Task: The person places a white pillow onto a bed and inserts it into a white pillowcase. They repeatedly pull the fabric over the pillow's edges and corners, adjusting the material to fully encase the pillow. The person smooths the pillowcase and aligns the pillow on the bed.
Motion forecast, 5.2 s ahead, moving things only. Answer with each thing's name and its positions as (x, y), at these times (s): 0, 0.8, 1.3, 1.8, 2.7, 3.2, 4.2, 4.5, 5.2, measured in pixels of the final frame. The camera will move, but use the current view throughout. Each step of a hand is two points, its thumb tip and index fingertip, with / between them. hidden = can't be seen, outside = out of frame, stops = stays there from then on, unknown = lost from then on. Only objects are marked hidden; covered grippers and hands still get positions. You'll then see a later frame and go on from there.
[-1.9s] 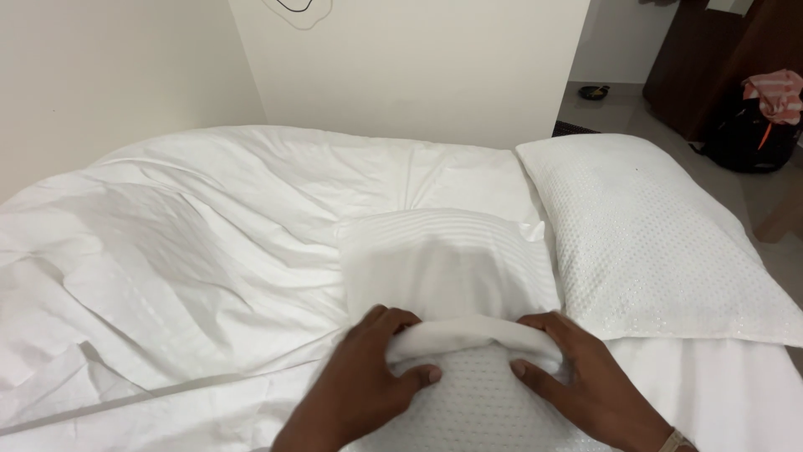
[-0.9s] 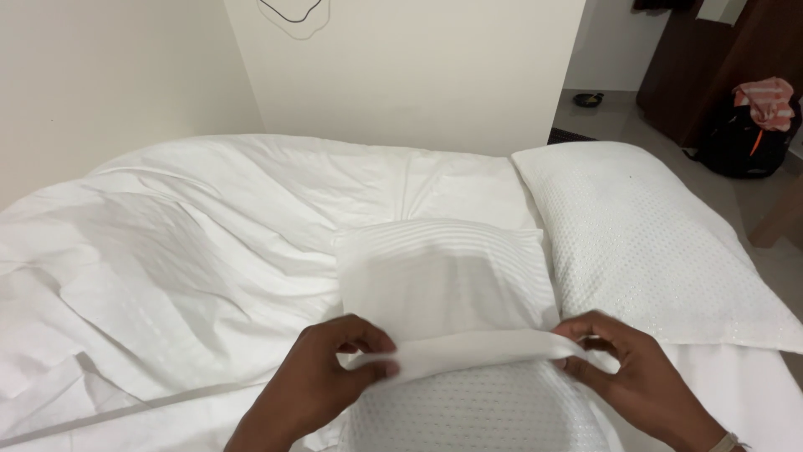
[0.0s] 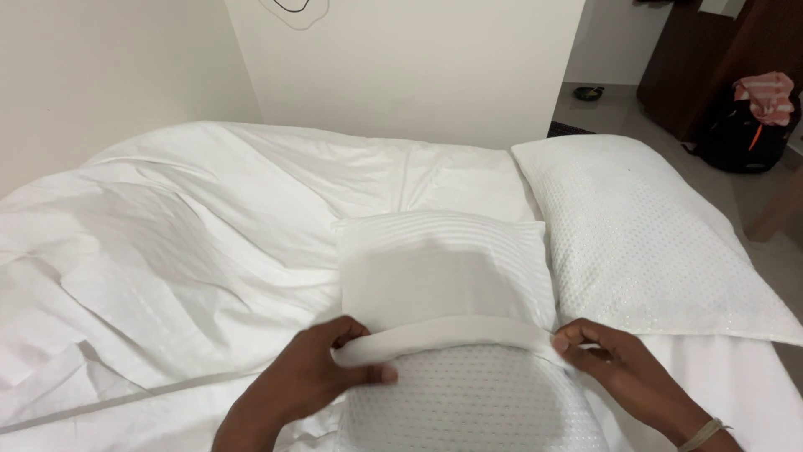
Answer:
white striped pillowcase: (445, 281) (448, 282) (449, 290) (460, 256) (441, 262) (445, 274) (456, 239) (443, 273) (442, 251)
white dotted pillow insert: (467, 392) (464, 388) (468, 397) (468, 370) (472, 378) (464, 385) (478, 342) (456, 379) (473, 363)
left hand: (404, 360)/(373, 351) (373, 355)/(378, 322) (346, 378)/(352, 339) (414, 334)/(378, 251) (438, 336)/(405, 288) (420, 356)/(396, 348) (373, 337)/(374, 308) (361, 354)/(369, 340) (388, 331)/(351, 303)
right hand: (554, 340)/(558, 354) (531, 357)/(539, 331) (557, 370)/(557, 348) (538, 322)/(541, 290) (499, 334)/(494, 307) (509, 353)/(512, 349) (536, 333)/(542, 303) (553, 356)/(538, 339) (537, 314)/(533, 299)

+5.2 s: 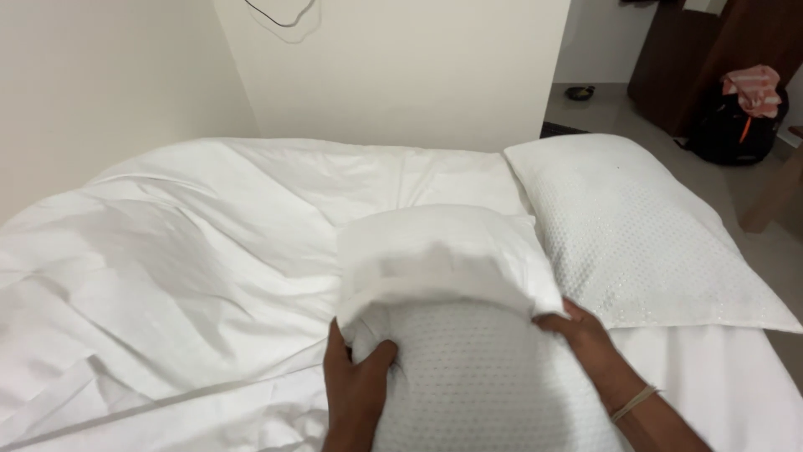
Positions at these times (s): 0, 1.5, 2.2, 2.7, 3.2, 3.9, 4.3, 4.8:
white striped pillowcase: (442, 257) (450, 266) (450, 280) (452, 278) (450, 269) (457, 284) (458, 276) (455, 271)
white dotted pillow insert: (477, 367) (483, 384) (483, 400) (481, 399) (480, 386) (479, 392) (484, 383) (479, 373)
left hand: (392, 338)/(355, 312) (398, 324)/(402, 326) (432, 351)/(401, 376) (433, 335)/(377, 379) (389, 333)/(395, 325) (358, 357)/(352, 317) (392, 354)/(391, 332) (355, 350)/(364, 340)
right hand: (538, 315)/(534, 301) (534, 315)/(533, 324) (524, 357)/(532, 355) (539, 357)/(539, 358) (553, 339)/(549, 333) (586, 356)/(582, 313) (559, 351)/(559, 336) (567, 333)/(549, 345)

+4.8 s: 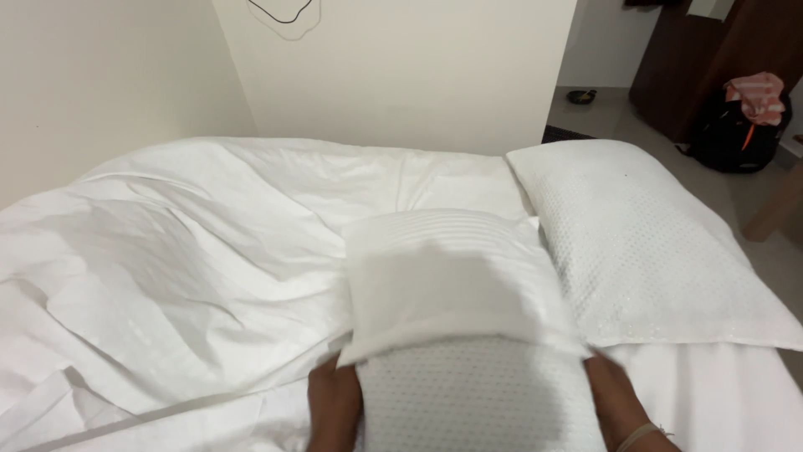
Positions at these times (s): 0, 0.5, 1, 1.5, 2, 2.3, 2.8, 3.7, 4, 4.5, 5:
white striped pillowcase: (454, 279) (449, 271) (448, 280) (448, 290) (448, 298) (448, 300) (452, 270) (444, 286) (447, 301) (446, 308) (447, 313)
white dotted pillow insert: (477, 387) (471, 382) (465, 400) (477, 405) (470, 419) (461, 407) (463, 376) (476, 403) (481, 428) (490, 443) (470, 451)
left hand: (348, 360)/(358, 350) (391, 347)/(384, 304) (400, 369)/(396, 360) (409, 382)/(401, 351) (390, 400)/(383, 367) (354, 414)/(350, 372) (359, 375)/(357, 332) (429, 378)/(425, 343) (438, 401)/(429, 386) (427, 420)/(424, 394) (331, 449)/(367, 400)
right hand: (570, 347)/(550, 358) (539, 351)/(537, 299) (531, 387)/(525, 378) (540, 390)/(542, 368) (545, 398)/(546, 386) (579, 412)/(563, 346) (543, 356)/(553, 326) (509, 376)/(511, 359) (515, 399)/(518, 394) (544, 413)/(540, 386) (573, 434)/(557, 384)

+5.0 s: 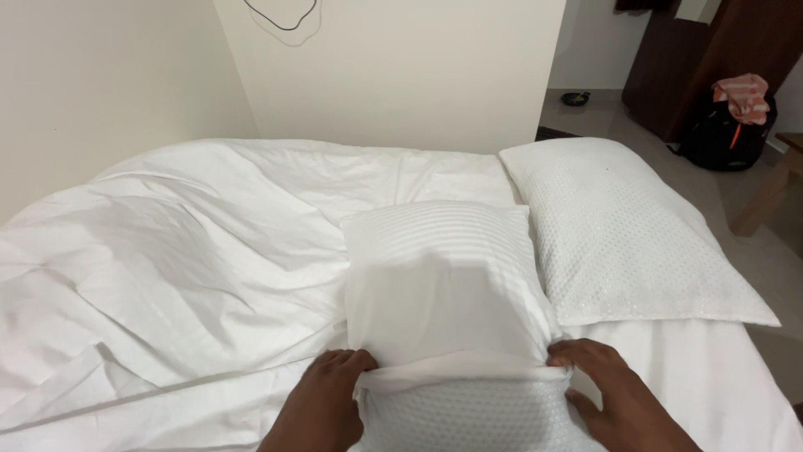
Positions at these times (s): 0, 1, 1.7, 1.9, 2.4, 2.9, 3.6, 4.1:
white striped pillowcase: (445, 291) (462, 268) (447, 278) (448, 278) (452, 301) (454, 309) (454, 279) (444, 289)
white dotted pillow insert: (467, 412) (484, 365) (475, 389) (479, 392) (485, 429) (477, 438) (482, 388) (461, 407)
left hand: (342, 409)/(374, 368) (390, 339)/(403, 324) (393, 372)/(396, 329) (423, 378)/(410, 339) (441, 415)/(407, 400) (344, 426)/(374, 389) (397, 369)/(400, 346) (370, 378)/(367, 359)
right hand: (559, 398)/(545, 354) (553, 334)/(554, 320) (556, 353)/(555, 327) (528, 364)/(526, 341) (537, 407)/(544, 397) (587, 424)/(564, 394) (519, 361)/(529, 322) (555, 367)/(548, 354)

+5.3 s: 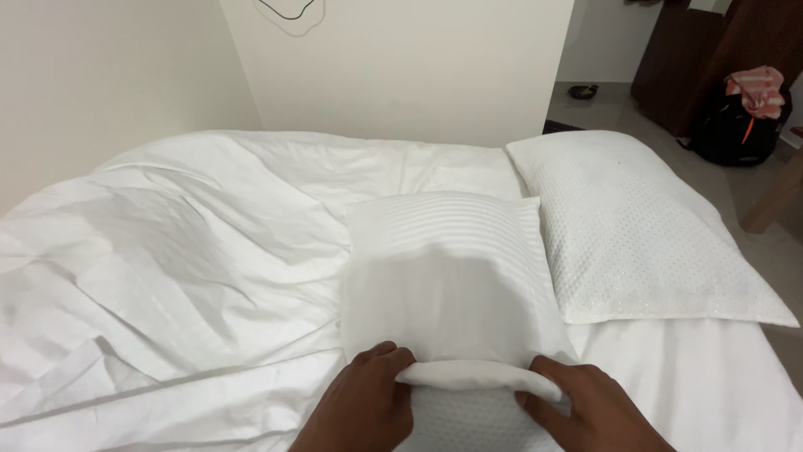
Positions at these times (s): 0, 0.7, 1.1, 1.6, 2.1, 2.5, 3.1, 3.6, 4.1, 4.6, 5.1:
white striped pillowcase: (449, 289) (449, 296) (448, 292) (454, 275) (453, 282) (443, 284) (446, 288) (448, 307) (449, 305) (452, 291) (450, 304)
white dotted pillow insert: (467, 417) (468, 424) (465, 414) (469, 376) (469, 393) (479, 396) (481, 407) (483, 437) (465, 428) (466, 402) (463, 417)
left hand: (399, 395)/(412, 365) (337, 434)/(357, 379) (385, 413)/(371, 343) (388, 362)/(387, 318) (383, 383)/(373, 341) (423, 397)/(427, 295) (431, 377)/(441, 355) (437, 418)/(433, 405) (398, 425)/(397, 386) (401, 381)/(384, 350) (364, 422)/(349, 386)
right hand: (527, 393)/(526, 376) (576, 427)/(565, 385) (530, 412)/(533, 372) (544, 372)/(547, 337) (567, 379)/(562, 365) (500, 376)/(509, 306) (520, 377)/(503, 347) (512, 416)/(510, 393) (521, 421)/(530, 376) (526, 382)/(544, 355) (556, 418)/(571, 407)

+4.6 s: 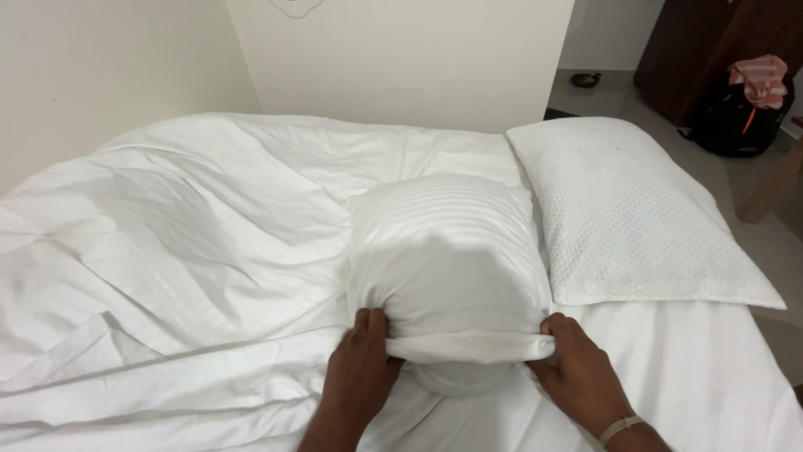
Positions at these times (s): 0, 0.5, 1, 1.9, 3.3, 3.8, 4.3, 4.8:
white striped pillowcase: (452, 270) (450, 282) (452, 274) (448, 263) (442, 310) (442, 306) (460, 219) (484, 266)
white dotted pillow insert: (464, 377) (461, 391) (464, 382) (460, 346) hidden hidden hidden (450, 325)
left hand: (400, 357)/(384, 327) (364, 396)/(349, 362) (339, 352)/(354, 343) (395, 332)/(373, 317) (309, 432)/(317, 423) (412, 357)/(359, 332) (475, 285)/(454, 226) (509, 431)/(490, 347)
right hand: (523, 359)/(542, 332) (551, 392)/(567, 383) (568, 374)/(576, 355) (529, 341)/(522, 337) (549, 414)/(541, 397) (504, 356)/(530, 324) (542, 264)/(495, 273) (599, 381)/(599, 345)

